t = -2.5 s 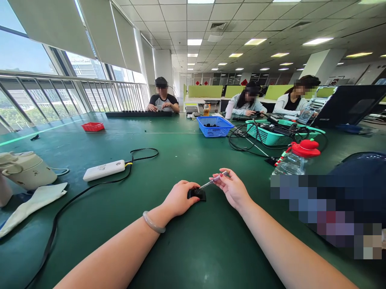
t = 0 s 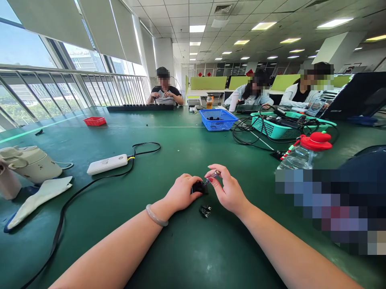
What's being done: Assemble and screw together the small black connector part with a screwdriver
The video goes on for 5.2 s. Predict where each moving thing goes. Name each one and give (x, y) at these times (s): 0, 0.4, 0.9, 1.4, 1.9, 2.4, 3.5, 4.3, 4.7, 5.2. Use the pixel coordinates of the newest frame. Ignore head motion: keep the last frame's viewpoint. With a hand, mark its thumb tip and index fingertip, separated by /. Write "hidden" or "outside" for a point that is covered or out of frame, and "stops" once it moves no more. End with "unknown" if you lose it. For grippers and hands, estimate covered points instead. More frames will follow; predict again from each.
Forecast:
small clear-handled screwdriver: (212, 177) (216, 181) (211, 178) (209, 180) (200, 191) (209, 179) (217, 175) (226, 178) (225, 179) (224, 181)
black rectangular connector housing: (200, 188) (200, 188) (199, 187) (199, 186) (199, 186) (199, 187) (180, 179) hidden hidden (203, 196)
round black insert with metal pins: (205, 211) (205, 211) (205, 211) (205, 211) (205, 211) (205, 211) (205, 211) (203, 203) hidden hidden
black square socket insert: hidden hidden hidden hidden hidden hidden (200, 186) (205, 193) (203, 192) (167, 188)
left hand: (200, 194)/(203, 183) (201, 194)/(202, 184) (200, 194)/(202, 184) (200, 192)/(202, 183) (201, 189)/(201, 191) (200, 193)/(202, 183) (181, 182)/(185, 178) (210, 208)/(210, 187) (206, 198)/(208, 190) (205, 199)/(206, 196)
right hand: (211, 178)/(207, 168) (215, 183)/(212, 171) (211, 181)/(209, 168) (212, 181)/(210, 171) (203, 191)/(189, 183) (211, 179)/(207, 171) (218, 175)/(219, 164) (227, 169)/(228, 161) (224, 170)/(225, 162) (224, 171)/(225, 162)

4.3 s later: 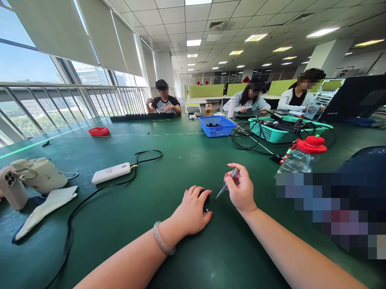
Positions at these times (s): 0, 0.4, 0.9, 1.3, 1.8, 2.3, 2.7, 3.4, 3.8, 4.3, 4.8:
black rectangular connector housing: hidden hidden (205, 202) (141, 197) (114, 192) (111, 181) (116, 187) (110, 189) (107, 190) (108, 191) (113, 184)
black square socket insert: (206, 199) (205, 198) (170, 195) (147, 193) (123, 191) stops
left hand: (213, 215)/(212, 193) (208, 204)/(210, 197) (207, 205)/(208, 202) (144, 199)/(147, 196) (115, 196)/(115, 184) (110, 176)/(116, 177) (115, 183)/(122, 182) (119, 187)/(122, 185) (109, 190)/(106, 188) (109, 192)/(105, 194) (112, 185)/(113, 188)

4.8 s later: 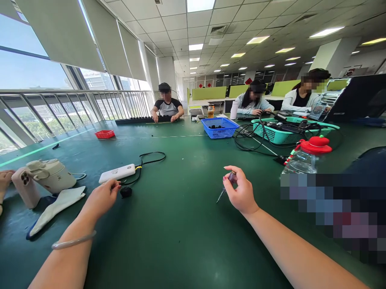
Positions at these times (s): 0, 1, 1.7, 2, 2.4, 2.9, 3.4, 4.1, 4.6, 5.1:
small clear-handled screwdriver: (226, 186) (227, 186) (221, 182) (221, 181) (229, 175) (223, 178) (222, 177) (224, 176) (224, 177) (222, 179)
black rectangular connector housing: (119, 184) (126, 190) (208, 191) (207, 192) stops
left hand: (118, 185)/(118, 187) (128, 191)/(128, 180) (210, 194)/(208, 191) (208, 196)/(209, 190) (208, 198)/(207, 180) (209, 199)/(209, 187) stops
right hand: (225, 177)/(224, 169) (226, 177)/(225, 169) (217, 181)/(213, 170) (219, 178)/(216, 163) (231, 169)/(237, 158) (226, 174)/(228, 168) (224, 175)/(227, 166) (228, 167)/(231, 160) (225, 170)/(230, 165) (223, 174)/(228, 168)

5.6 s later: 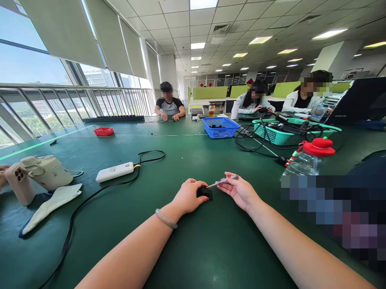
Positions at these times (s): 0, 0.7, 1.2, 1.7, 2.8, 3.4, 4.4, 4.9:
small clear-handled screwdriver: (222, 181) (222, 181) (222, 180) (222, 182) (226, 186) (219, 182) (211, 189) (213, 188)
right hand: (227, 178)/(226, 173) (222, 173)/(226, 175) (223, 174)/(226, 175) (222, 177)/(226, 176) (224, 171)/(227, 173) (216, 181)/(218, 178) (213, 190)/(205, 184) (218, 189)/(209, 181)

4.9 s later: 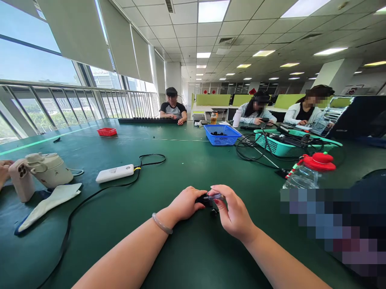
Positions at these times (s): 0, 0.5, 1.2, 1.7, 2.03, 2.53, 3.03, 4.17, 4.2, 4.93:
small clear-handled screwdriver: (213, 197) (216, 191) (235, 193) (229, 197) (227, 195) (232, 195) (233, 197) (229, 196) stops
black rectangular connector housing: (204, 200) (204, 200) (193, 188) (189, 193) (187, 197) (187, 198) (184, 201) (102, 203) stops
round black insert with metal pins: (214, 211) (214, 211) (214, 211) (214, 211) (215, 213) (212, 210) (206, 204) (107, 180) (106, 179) (108, 183)
black square socket insert: hidden hidden (204, 200) (204, 200) (206, 200) (207, 200) hidden (116, 195) stops
left hand: (205, 207)/(209, 198) (204, 206)/(209, 196) (192, 192)/(199, 186) (201, 193)/(200, 194) (218, 217)/(219, 198) (216, 216)/(218, 206) (208, 209)/(209, 203) (108, 180)/(111, 174) (108, 181)/(111, 175) (111, 184)/(108, 179)
right hand: (218, 198)/(210, 189) (216, 192)/(210, 183) (236, 186)/(238, 177) (227, 184)/(227, 179) (225, 185)/(224, 179) (231, 183)/(231, 178) (232, 183)/(232, 178) (228, 184)/(228, 179) stops

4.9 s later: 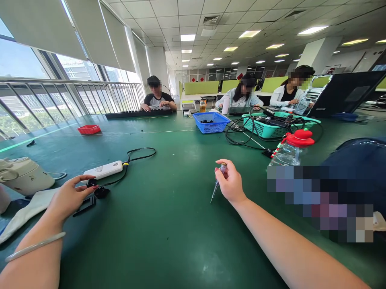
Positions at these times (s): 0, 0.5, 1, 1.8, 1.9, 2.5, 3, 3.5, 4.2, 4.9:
small clear-handled screwdriver: (218, 181) (218, 181) (217, 182) (217, 183) (216, 183) (215, 184) (216, 184) (215, 181) (218, 174) (211, 176)
black rectangular connector housing: (84, 206) (84, 206) (84, 206) (88, 201) (88, 200) (100, 194) (100, 194) (96, 194) (196, 195) (196, 196)
left hand: (96, 184)/(92, 179) (98, 176)/(94, 175) (95, 187)/(100, 180) unknown

